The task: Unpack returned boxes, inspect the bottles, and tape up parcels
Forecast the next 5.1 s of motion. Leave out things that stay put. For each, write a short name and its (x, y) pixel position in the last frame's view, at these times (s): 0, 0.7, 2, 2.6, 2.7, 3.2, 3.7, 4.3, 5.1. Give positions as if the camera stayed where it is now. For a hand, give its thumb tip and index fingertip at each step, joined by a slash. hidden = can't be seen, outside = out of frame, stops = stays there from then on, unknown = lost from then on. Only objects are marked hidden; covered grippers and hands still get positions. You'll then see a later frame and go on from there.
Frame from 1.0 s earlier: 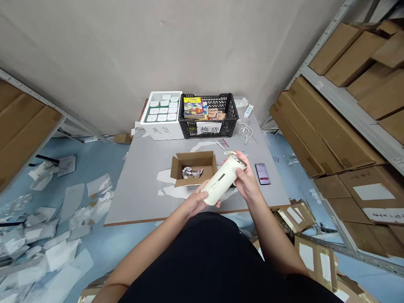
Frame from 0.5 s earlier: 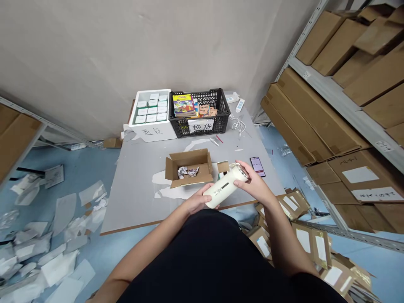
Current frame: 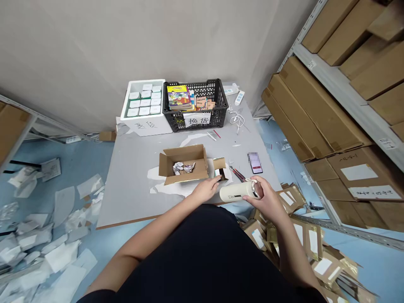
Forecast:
cream bottle: (240, 191) (228, 176) (220, 175) (219, 176) (219, 176) hidden hidden hidden hidden
right hand: (244, 197)/(249, 179) (231, 183)/(235, 169) (222, 181)/(217, 170) (220, 182)/(217, 171) (220, 181)/(217, 171) (229, 174)/(231, 165) (228, 176)/(225, 166) (227, 180)/(223, 173) (226, 179)/(228, 168)

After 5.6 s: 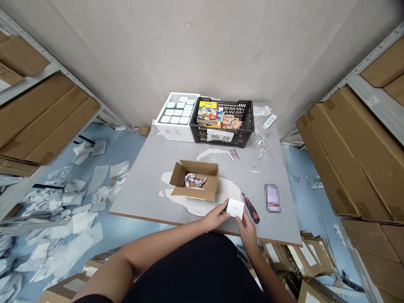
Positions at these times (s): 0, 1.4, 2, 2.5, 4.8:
small white and green product box: (235, 209) (147, 72) (166, 99) (157, 93) hidden
open cardboard box with crumpled paper: (195, 180) hidden hidden hidden outside
left hand: (231, 215)/(230, 199) (148, 77)/(149, 71) (169, 101)/(169, 99) (157, 110)/(157, 106) outside
right hand: (237, 217)/(241, 205) (149, 74)/(156, 69) (172, 104)/(172, 104) (173, 104)/(174, 104) unknown

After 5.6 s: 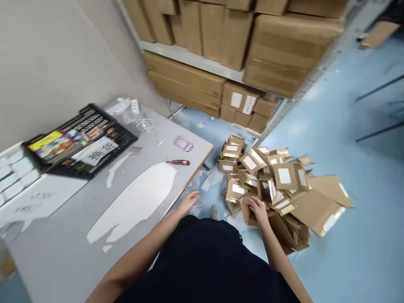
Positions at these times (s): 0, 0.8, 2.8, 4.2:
left hand: (199, 197)/(200, 193) (118, 260)/(123, 256) outside outside
right hand: (250, 200)/(250, 197) (148, 215)/(147, 215) outside outside

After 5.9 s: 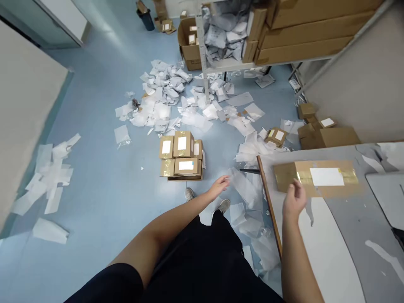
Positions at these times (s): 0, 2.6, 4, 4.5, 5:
taped cardboard parcel with white label: (183, 144) (209, 194) (316, 216) stops

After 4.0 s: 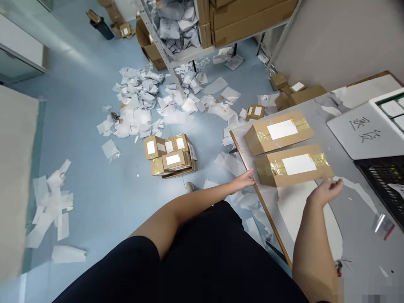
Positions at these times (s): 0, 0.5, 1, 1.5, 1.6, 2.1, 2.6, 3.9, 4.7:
small cardboard parcel with blue-marked label: (174, 160) (174, 160) (174, 160) (175, 161) (174, 160) (194, 174) (202, 178) (269, 230) (321, 232)
left hand: (255, 183)/(252, 169) (168, 178)/(170, 174) (160, 164)/(160, 162) unknown
right hand: (325, 180)/(337, 178) (203, 178)/(206, 176) (178, 156)/(181, 156) (178, 159)/(180, 158) (178, 159)/(180, 158) (197, 176)/(202, 173) (211, 186)/(217, 178) (286, 264)/(291, 251) (338, 265)/(338, 257)

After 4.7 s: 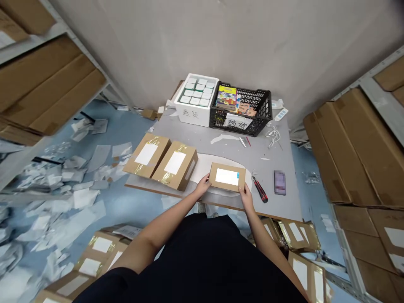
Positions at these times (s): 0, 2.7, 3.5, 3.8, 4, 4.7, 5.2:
small cardboard parcel with blue-marked label: (227, 178) (235, 169) (232, 180) stops
red and black utility knife: (260, 189) (260, 189) (259, 185) (260, 184) (254, 177) (229, 180) (231, 180)
left hand: (214, 182)/(213, 172) (216, 162)/(218, 165) (220, 182)/(215, 174) (223, 190)/(227, 184) (225, 193)/(230, 185) stops
right hand: (240, 187)/(241, 180) (255, 169)/(251, 166) (261, 191)/(263, 186) (261, 188)/(262, 186) (257, 184)/(256, 175) (232, 184)/(227, 178) (236, 182)/(227, 178)

